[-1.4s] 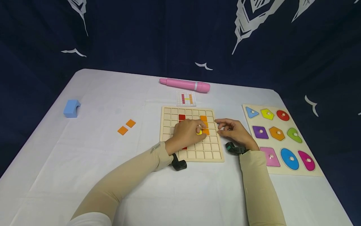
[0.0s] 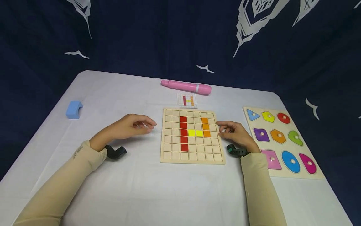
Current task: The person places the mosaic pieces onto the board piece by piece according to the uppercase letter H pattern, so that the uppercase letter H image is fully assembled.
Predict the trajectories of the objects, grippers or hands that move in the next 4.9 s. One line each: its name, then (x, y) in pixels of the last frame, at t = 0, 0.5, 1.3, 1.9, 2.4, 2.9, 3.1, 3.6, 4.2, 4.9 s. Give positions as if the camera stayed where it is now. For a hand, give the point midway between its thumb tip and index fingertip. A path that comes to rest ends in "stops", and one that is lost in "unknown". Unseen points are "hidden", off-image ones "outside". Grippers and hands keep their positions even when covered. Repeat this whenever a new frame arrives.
orange square mosaic tile: (125, 132) (125, 132) (125, 132) (125, 132) (127, 130) (142, 124) (148, 124) (163, 129) (184, 136) (207, 140)
left hand: (157, 128) (145, 120) (126, 129) (127, 132) (129, 130) (143, 126) (148, 126) (163, 132) (184, 138) (208, 141)

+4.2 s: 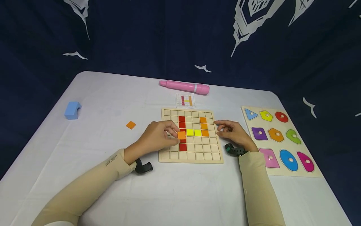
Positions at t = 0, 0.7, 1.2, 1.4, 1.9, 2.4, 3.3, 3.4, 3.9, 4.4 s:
orange square mosaic tile: (182, 135) (205, 139) (210, 136) (209, 136) (207, 137) (206, 139) stops
left hand: (183, 137) (206, 140) (212, 137) (212, 137) (209, 138) (208, 140) (208, 140) (208, 140) (203, 140) (174, 133)

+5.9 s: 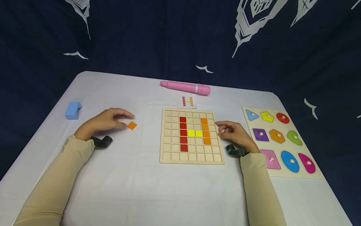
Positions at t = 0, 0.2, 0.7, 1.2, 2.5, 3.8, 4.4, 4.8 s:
orange square mosaic tile: (132, 126) (132, 126) (133, 126) (136, 123) (170, 132) (209, 145) (209, 148) (209, 149)
left hand: (134, 121) (134, 123) (134, 125) (138, 122) (170, 133) (212, 145) (212, 148) (211, 148)

